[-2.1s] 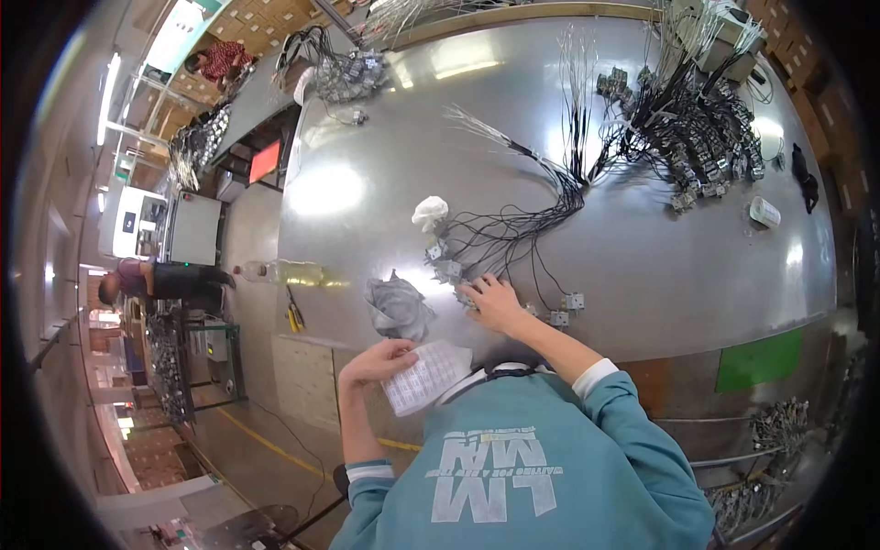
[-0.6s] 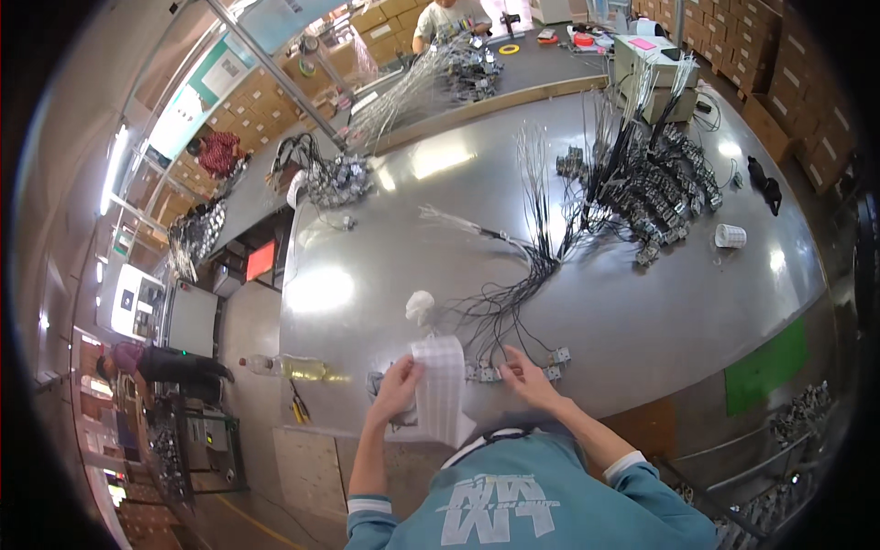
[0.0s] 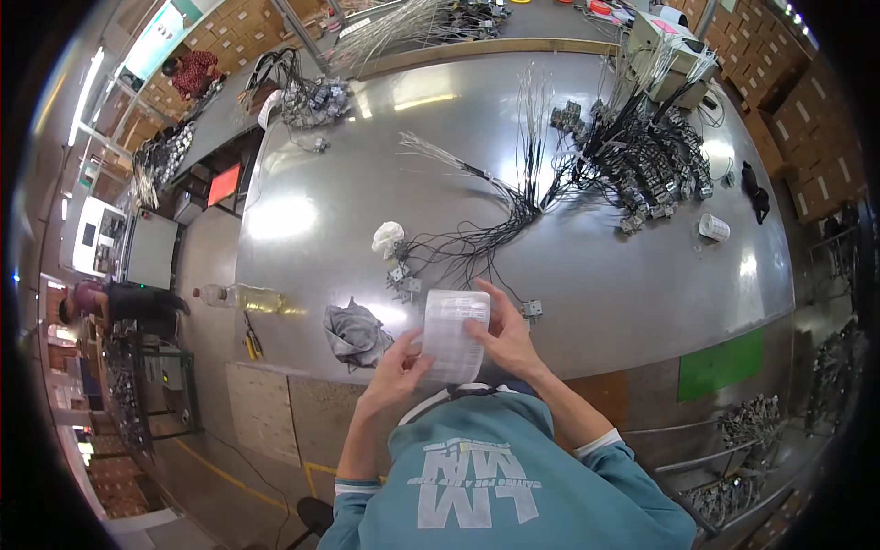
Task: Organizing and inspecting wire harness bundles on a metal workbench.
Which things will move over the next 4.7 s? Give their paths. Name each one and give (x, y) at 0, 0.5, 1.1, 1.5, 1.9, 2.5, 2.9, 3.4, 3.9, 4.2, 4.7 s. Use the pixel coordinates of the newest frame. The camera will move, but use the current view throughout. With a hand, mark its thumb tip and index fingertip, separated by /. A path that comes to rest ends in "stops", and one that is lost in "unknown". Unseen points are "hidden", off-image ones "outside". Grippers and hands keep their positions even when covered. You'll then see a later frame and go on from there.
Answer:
white sheet of sticker labels: (454, 334) (450, 345) (454, 359) (456, 357) (462, 354) (471, 355) (468, 354) (465, 354) (466, 357) (476, 357) (474, 356)
left hand: (430, 359)/(428, 332) (443, 346)/(436, 321) (443, 338)/(443, 334) (447, 333)/(440, 333) (452, 329)/(444, 333) (462, 336)/(460, 330) (457, 330)/(459, 329) (466, 335)/(465, 340) (445, 334)/(449, 340) (456, 338)/(457, 345) (454, 338)/(457, 346)
right hand: (467, 326)/(480, 280) (465, 346)/(468, 302) (468, 346)/(471, 335) (467, 343)/(471, 337) (473, 337)/(476, 338) (480, 328)/(482, 319) (480, 334)/(482, 328) (471, 327)/(487, 288) (548, 309)/(564, 280) (541, 307)/(554, 277) (539, 305)/(547, 276)

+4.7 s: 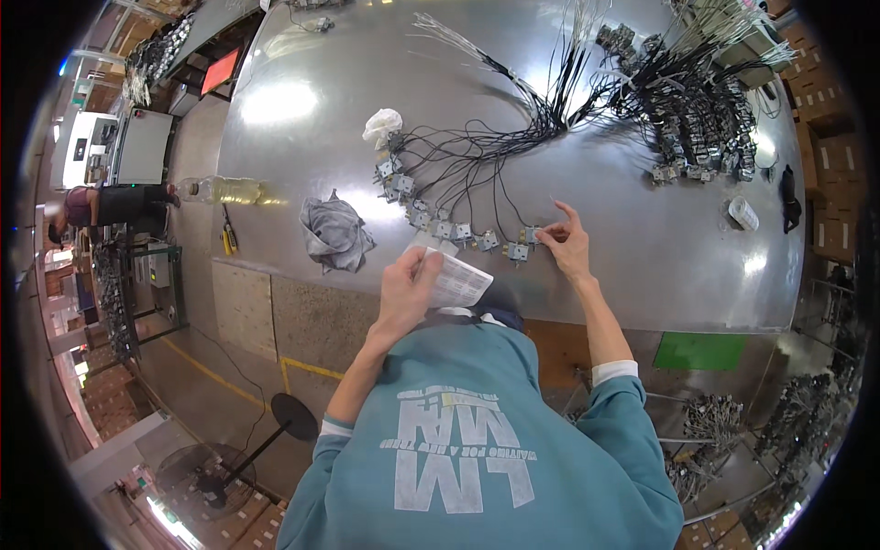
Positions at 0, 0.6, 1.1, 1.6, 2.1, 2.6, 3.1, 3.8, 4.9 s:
white sheet of sticker labels: (457, 280) (455, 281) (441, 280) (445, 280) (449, 276) (449, 275) (442, 273) stops
left hand: (437, 257)/(439, 265) (438, 260)/(441, 262) (423, 261)/(428, 267) (427, 262)/(431, 267) (433, 256)/(433, 267) (431, 255)/(436, 264) (422, 252)/(427, 260) stops
right hand: (540, 233)/(556, 203) (537, 231)/(560, 196) (540, 247)/(547, 239) (532, 245)/(540, 245) (533, 246)/(541, 245) (529, 249)/(540, 249) (533, 251)/(566, 252) (495, 488)/(462, 284) (520, 248)/(517, 239)

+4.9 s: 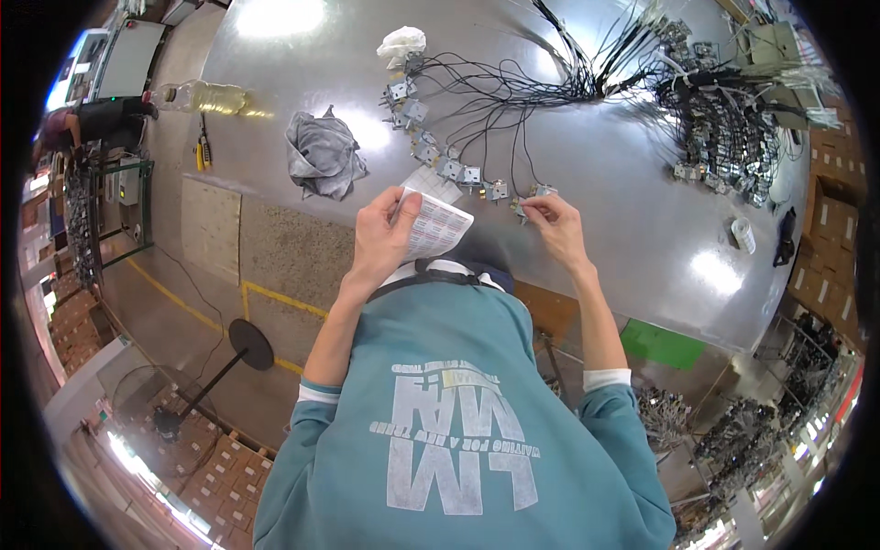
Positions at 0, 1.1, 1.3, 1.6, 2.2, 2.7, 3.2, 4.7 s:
left hand: (417, 198)/(419, 200) (415, 208)/(414, 211) (417, 208)/(414, 214) (418, 209)/(413, 211) (417, 207)/(411, 216) (423, 203)/(422, 197) (424, 197)/(416, 210) (437, 202)/(436, 193)
right hand: (524, 209)/(522, 198) (497, 190)/(510, 183) (495, 190)/(509, 185) (492, 187)/(508, 184) (487, 166)/(516, 163) (494, 190)/(497, 172) (450, 224)/(454, 220) (456, 197)/(473, 157)

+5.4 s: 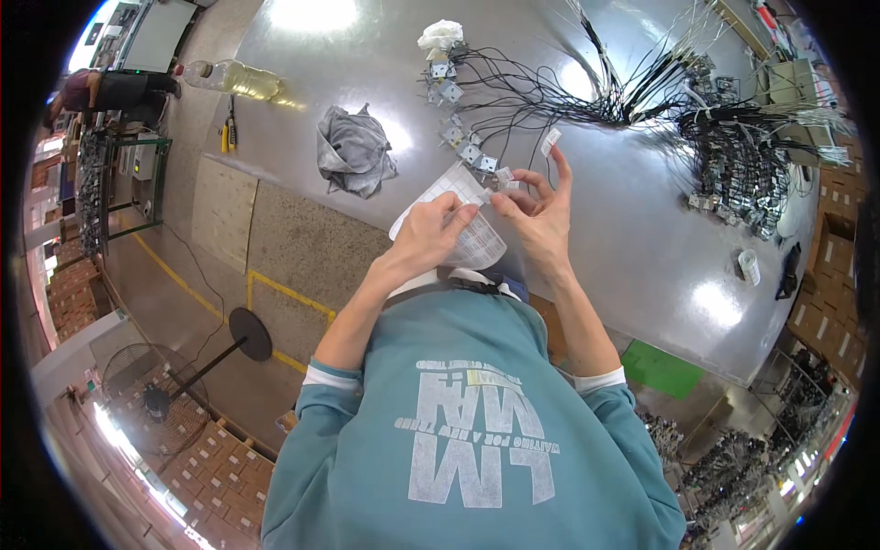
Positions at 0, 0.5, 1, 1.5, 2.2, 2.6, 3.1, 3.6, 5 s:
white sheet of sticker labels: (470, 231) (422, 218) (422, 222) (426, 223) (417, 220) (411, 228) (415, 228) (414, 227) (425, 233)
black wire bundle with metal switches: (546, 106) (546, 106) (546, 106) (546, 106) (546, 106) (546, 106) (546, 106) (546, 106) (549, 131)
left hand: (473, 210)/(459, 214) (488, 192)/(484, 178) (489, 203)/(486, 189) (494, 199)/(491, 181) (482, 197)/(477, 178) (473, 196)/(469, 175) (480, 193)/(475, 167) (479, 194)/(473, 176) (497, 242)/(503, 230)
right hand: (496, 198)/(547, 148) (499, 158)/(525, 110) (500, 159)/(506, 110) (497, 161)/(514, 113) (486, 149)/(526, 112) (480, 152)/(507, 112) (476, 155)/(477, 124) (480, 142)/(498, 110) (533, 214)/(538, 196)

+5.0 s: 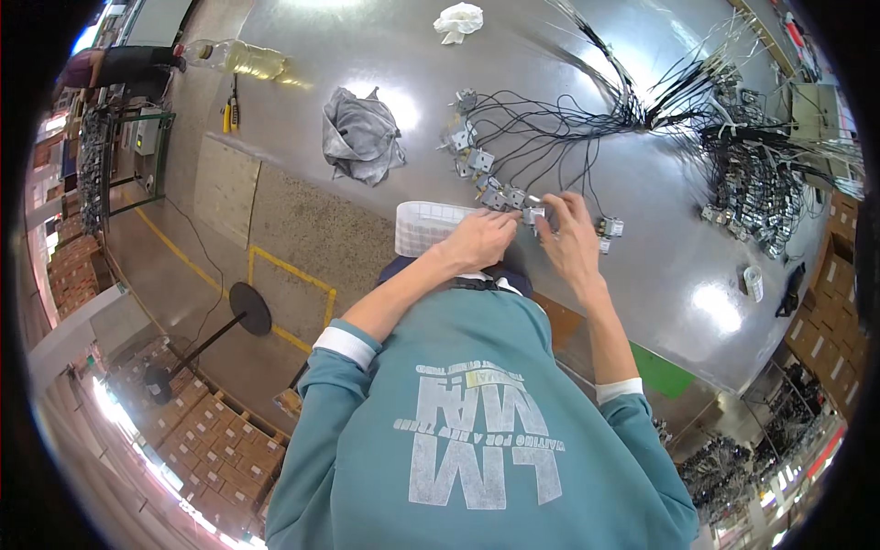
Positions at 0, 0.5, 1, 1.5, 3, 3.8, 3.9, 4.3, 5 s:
white sheet of sticker labels: (430, 227) (420, 225) (422, 227) (421, 225) (437, 234) (460, 222) (467, 223) (466, 230) (472, 228)
left hand: (504, 240)/(511, 229) (492, 236)/(496, 225) (497, 233)/(498, 221) (494, 236)/(499, 222) (433, 210)/(429, 209) (462, 183)/(461, 182) (467, 183)/(469, 179) (477, 189)/(466, 194) (483, 198)/(479, 188)
right hand: (543, 217)/(549, 198) (520, 199)/(526, 198) (520, 199)/(528, 199) (517, 198)/(523, 196) (487, 208)/(495, 169) (537, 237)/(538, 205) (510, 226)/(521, 189) (493, 220)/(500, 197) (509, 209)/(514, 201)

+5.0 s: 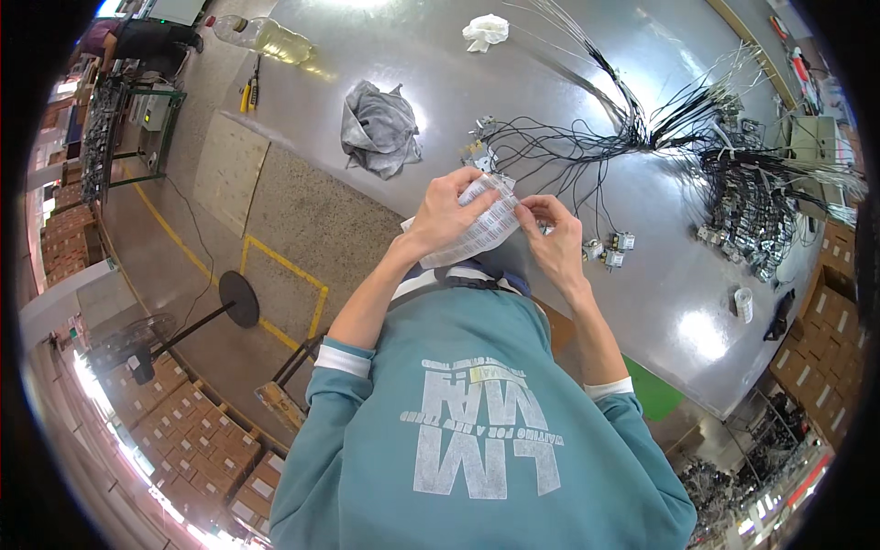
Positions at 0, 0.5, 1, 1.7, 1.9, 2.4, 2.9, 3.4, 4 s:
white sheet of sticker labels: (481, 224) (482, 224) (483, 230) (420, 202) stops
left hand: (495, 195)/(491, 186) (491, 187)/(488, 187) (496, 195)/(488, 198) (482, 238)/(484, 228) (482, 240)/(485, 223) (484, 239)/(492, 218) (488, 238)/(494, 218) (486, 231)/(487, 216) (487, 222)/(487, 204)
right hand: (519, 210)/(523, 203) (509, 199)/(530, 167) (511, 195)/(554, 154) (523, 209)/(561, 172) (519, 207)/(548, 167) (518, 206)/(541, 168) (517, 203)/(529, 167) (516, 190)/(554, 150) (510, 184)/(540, 143)

